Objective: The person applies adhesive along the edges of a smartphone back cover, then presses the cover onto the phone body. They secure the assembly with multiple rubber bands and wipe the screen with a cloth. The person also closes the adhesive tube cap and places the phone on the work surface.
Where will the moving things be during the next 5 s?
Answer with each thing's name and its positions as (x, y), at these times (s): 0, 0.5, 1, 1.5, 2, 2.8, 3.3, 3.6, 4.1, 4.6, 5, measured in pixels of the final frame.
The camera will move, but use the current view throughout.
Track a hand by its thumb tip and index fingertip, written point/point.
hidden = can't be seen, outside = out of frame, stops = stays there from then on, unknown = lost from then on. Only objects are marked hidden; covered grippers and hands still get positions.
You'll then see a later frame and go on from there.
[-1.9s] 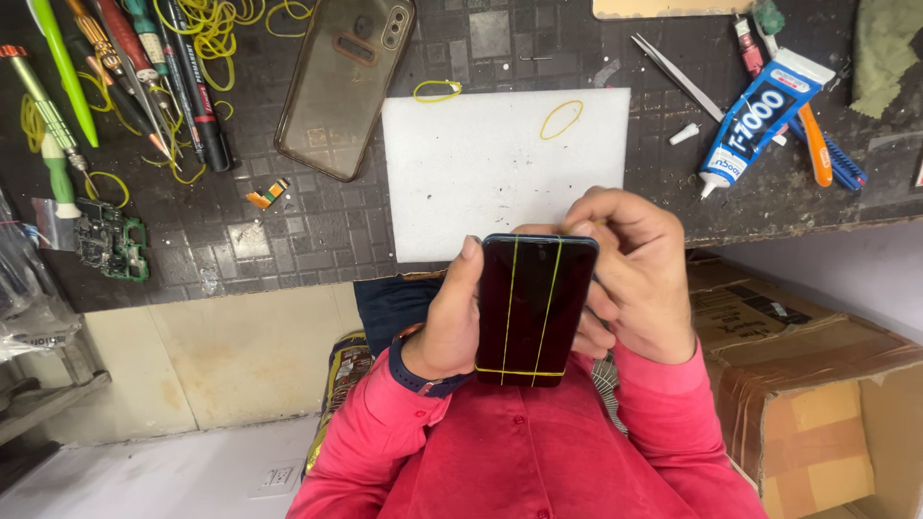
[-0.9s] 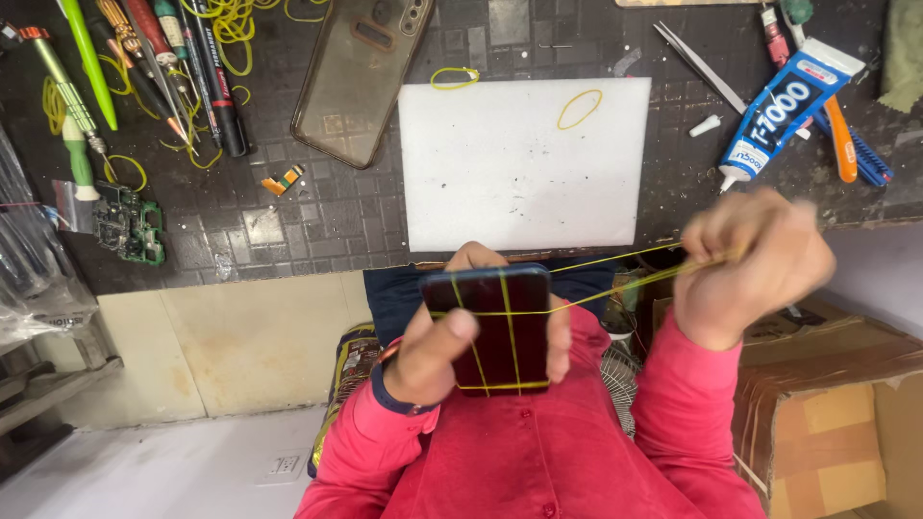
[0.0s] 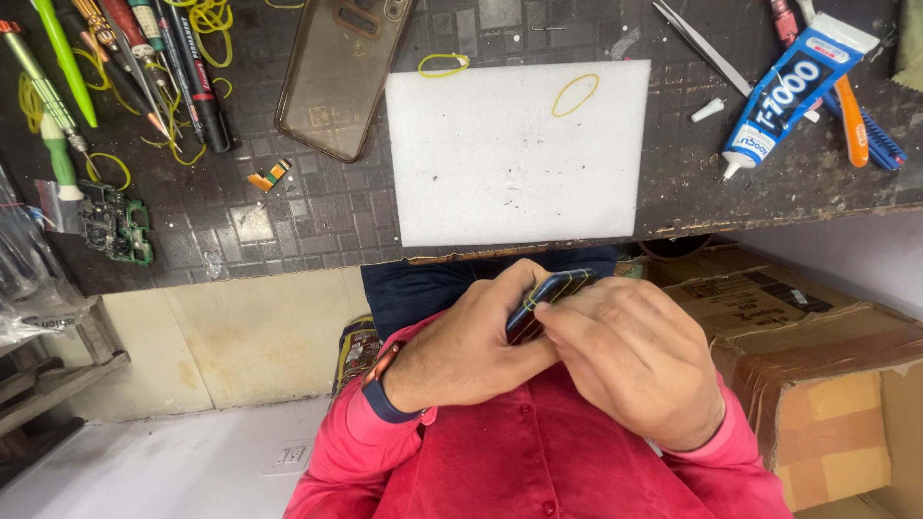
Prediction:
blue smartphone with black screen: (542, 306) (512, 314) (516, 321) (530, 309) (484, 258) (489, 237) (505, 262) (510, 270) (523, 298) (543, 288) (521, 286)
yellow rubber band: (531, 304) (530, 275) (536, 279) (540, 261) (487, 193) (501, 167) (518, 196) (524, 209) (568, 263) (580, 251) (534, 230)
yellow rubber band: (575, 95) (575, 95) (575, 95) (575, 95) (583, 96) hidden hidden hidden (614, 287) (594, 318) (579, 341)
left hand: (568, 337)/(557, 298) (495, 284)/(550, 246) (489, 258)/(562, 303) (487, 255)/(563, 253) (423, 231)/(529, 245) (428, 208)/(530, 211) (451, 232)/(542, 236) (451, 240)/(549, 253) (464, 257)/(525, 293) (487, 266)/(541, 303) (508, 320)/(558, 302)
right hand: (552, 317)/(551, 300) (578, 283)/(579, 247) (581, 287)/(611, 276) (576, 264)/(566, 246) (561, 132)/(570, 111) (565, 192)/(563, 198) (549, 230)/(522, 230) (585, 226)/(559, 234) (678, 290)/(645, 256) (537, 374)/(495, 343) (651, 311)/(640, 323)

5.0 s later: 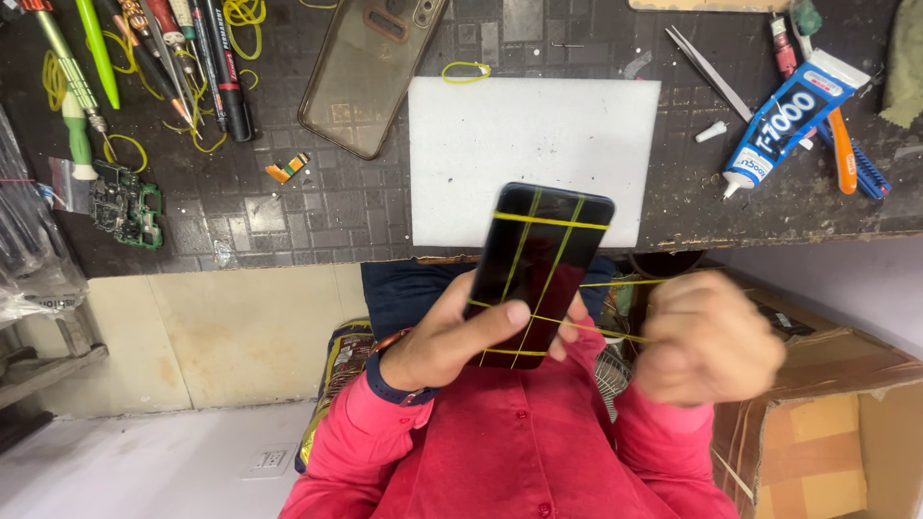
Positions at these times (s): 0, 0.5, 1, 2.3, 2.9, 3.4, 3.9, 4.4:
blue smartphone with black screen: (535, 275) (606, 360) (587, 289) (595, 385) (601, 323) (558, 232) (537, 196) (532, 194)
yellow rubber band: (551, 221) (638, 367) (615, 267) (634, 399) (623, 317) (577, 176) (550, 124) (541, 128)
yellow rubber band: (594, 326) (617, 269) (553, 307) (552, 382) (573, 328) (549, 252) (533, 206) (528, 202)
left hand: (522, 306)/(569, 293) (558, 361)/(603, 292) (552, 352)/(566, 261) (530, 391)/(599, 335) (564, 373)/(564, 284) (562, 285)/(581, 215) (478, 216)/(550, 178) (482, 199)/(542, 170)
right hand: (661, 303)/(648, 316) (691, 287)/(647, 242) (556, 352)/(550, 334) (710, 297)/(676, 226) (512, 488)/(524, 371) (592, 365)/(607, 320) (604, 203)/(600, 197) (580, 200)/(582, 205)

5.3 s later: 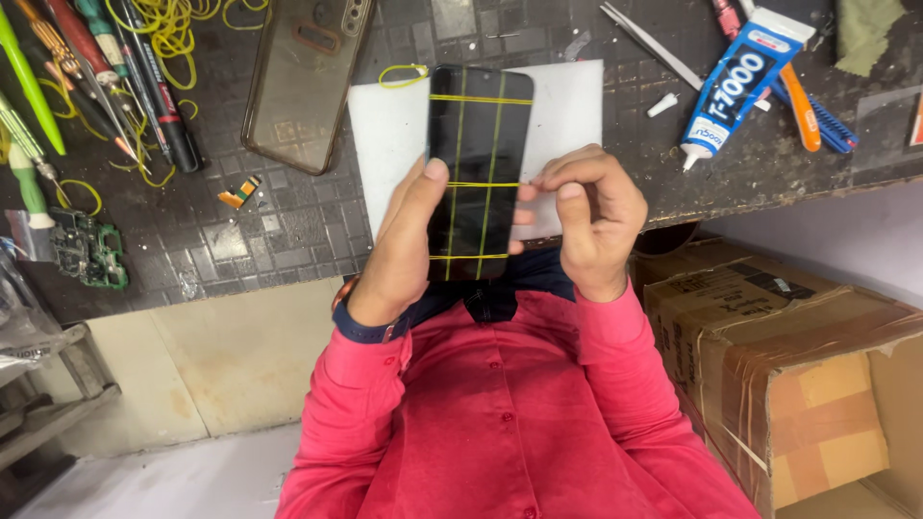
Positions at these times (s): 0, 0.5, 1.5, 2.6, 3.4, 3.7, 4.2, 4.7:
blue smartphone with black screen: (476, 173) (487, 159) (504, 160) stops
yellow rubber band: (482, 98) (530, 111) (571, 150) stops
yellow rubber band: (483, 185) (467, 163) hidden (503, 153) stops
blue T-7000 adhesive tube: (740, 84) (740, 84) (545, 221) (491, 204) (511, 239) stops
small white tube cap: (662, 105) (662, 105) (662, 105) (695, 191) (632, 262) (631, 258) (636, 253) (638, 251)
left hand: (431, 158)/(493, 155) (498, 201)/(481, 121) (561, 286)/(537, 142) (513, 177)/(524, 182) (530, 211)/(535, 206) (529, 212)/(534, 206) (537, 214)/(532, 204) (537, 213)/(530, 206)
right hand: (566, 177)/(555, 179) (654, 169)/(712, 140) (604, 275)/(670, 252) (724, 183)/(723, 185) (669, 275)/(667, 263) (663, 268)/(664, 254) (668, 267)/(667, 255) (670, 258)/(670, 252)

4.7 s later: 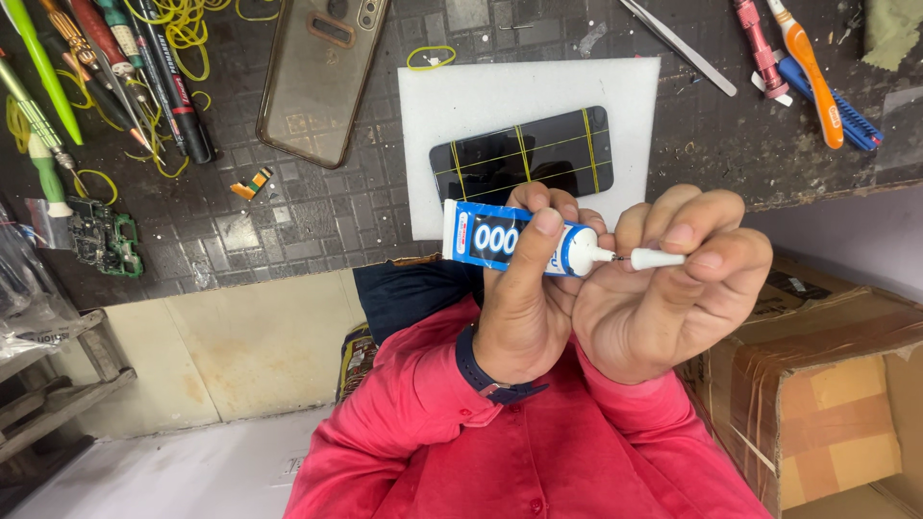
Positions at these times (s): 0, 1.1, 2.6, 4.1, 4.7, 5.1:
blue smartphone with black screen: (521, 160) (521, 160) (521, 160) (545, 184) (543, 167) (546, 175)
yellow rubber band: (591, 150) (591, 150) (591, 150) (642, 167) (619, 186) (631, 179)
yellow rubber band: (524, 154) (524, 154) (524, 154) (561, 192) (547, 178) (556, 186)
blue T-7000 adhesive tube: (519, 239) (497, 246) (470, 259) hidden hidden hidden
small white tube cap: (656, 258) (661, 257) (582, 252) hidden hidden hidden
left hand: (552, 216)/(545, 208) (549, 234)/(518, 217) (536, 223)/(504, 214) (490, 216)/(475, 185) (478, 183)/(480, 178) (486, 183)/(468, 179)
right hand: (690, 267)/(690, 260) (683, 276)/(666, 239) (567, 273)/(560, 217) (578, 190)/(620, 155) (589, 162)/(609, 157) (607, 183)/(624, 203)

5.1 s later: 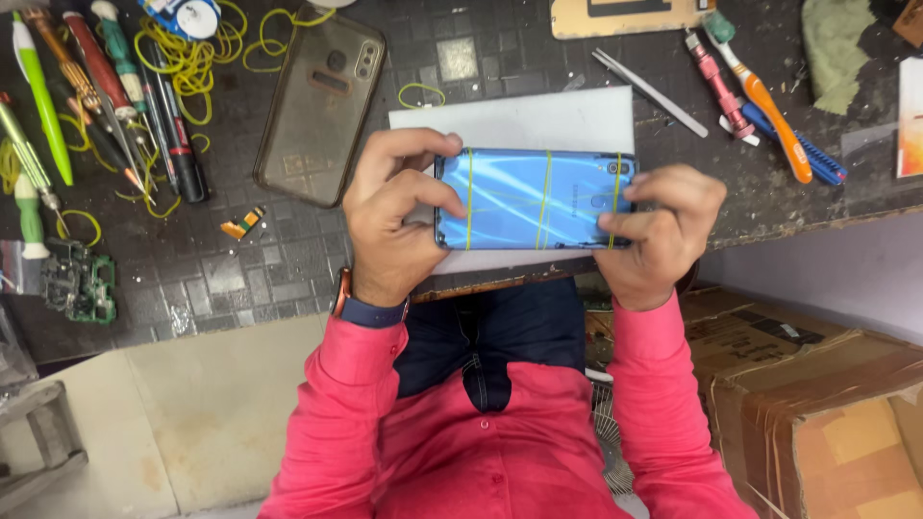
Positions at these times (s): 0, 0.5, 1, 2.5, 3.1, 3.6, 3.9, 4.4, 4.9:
blue smartphone with black screen: (534, 199) (535, 224) (525, 178) (527, 181) (529, 186) stops
yellow rubber band: (616, 195) (619, 222) (606, 175) (605, 174) (604, 179) stops
yellow rubber band: (545, 199) (547, 223) (531, 179) (533, 182) (533, 187) stops
left hand: (476, 207)/(458, 200) (490, 226)/(467, 196) (461, 173)/(451, 143) (451, 165)/(443, 153) (434, 161)/(449, 160) stops
right hand: (593, 207)/(613, 220) (589, 216)/(610, 232) (585, 173)/(611, 102) (555, 225)/(605, 117) (552, 227)/(612, 121) (551, 227)/(613, 128) stops

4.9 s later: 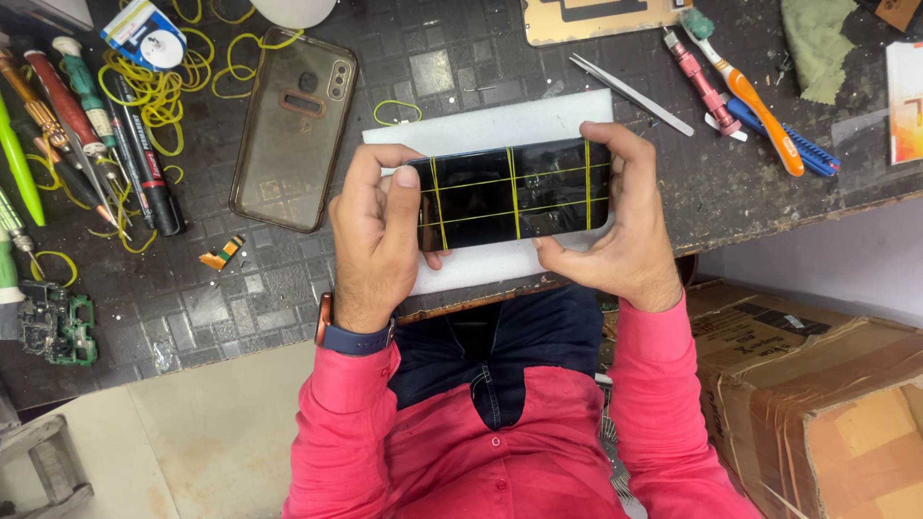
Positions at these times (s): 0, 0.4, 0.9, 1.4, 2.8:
blue smartphone with black screen: (511, 193) (510, 191) (509, 191) (513, 198) (514, 221)
yellow rubber band: (587, 183) (587, 179) (586, 178) (588, 185) (579, 201)
yellow rubber band: (513, 193) (514, 191) (513, 191) (516, 198) (515, 220)
left hand: (411, 165)/(422, 162) (418, 165)/(424, 164) (421, 166)/(424, 165) (421, 172)/(430, 171) (428, 173)/(436, 185)
right hand: (540, 239)/(592, 125) (543, 236)/(590, 121) (541, 234)/(591, 124) (540, 240)/(589, 125) (546, 246)/(573, 163)

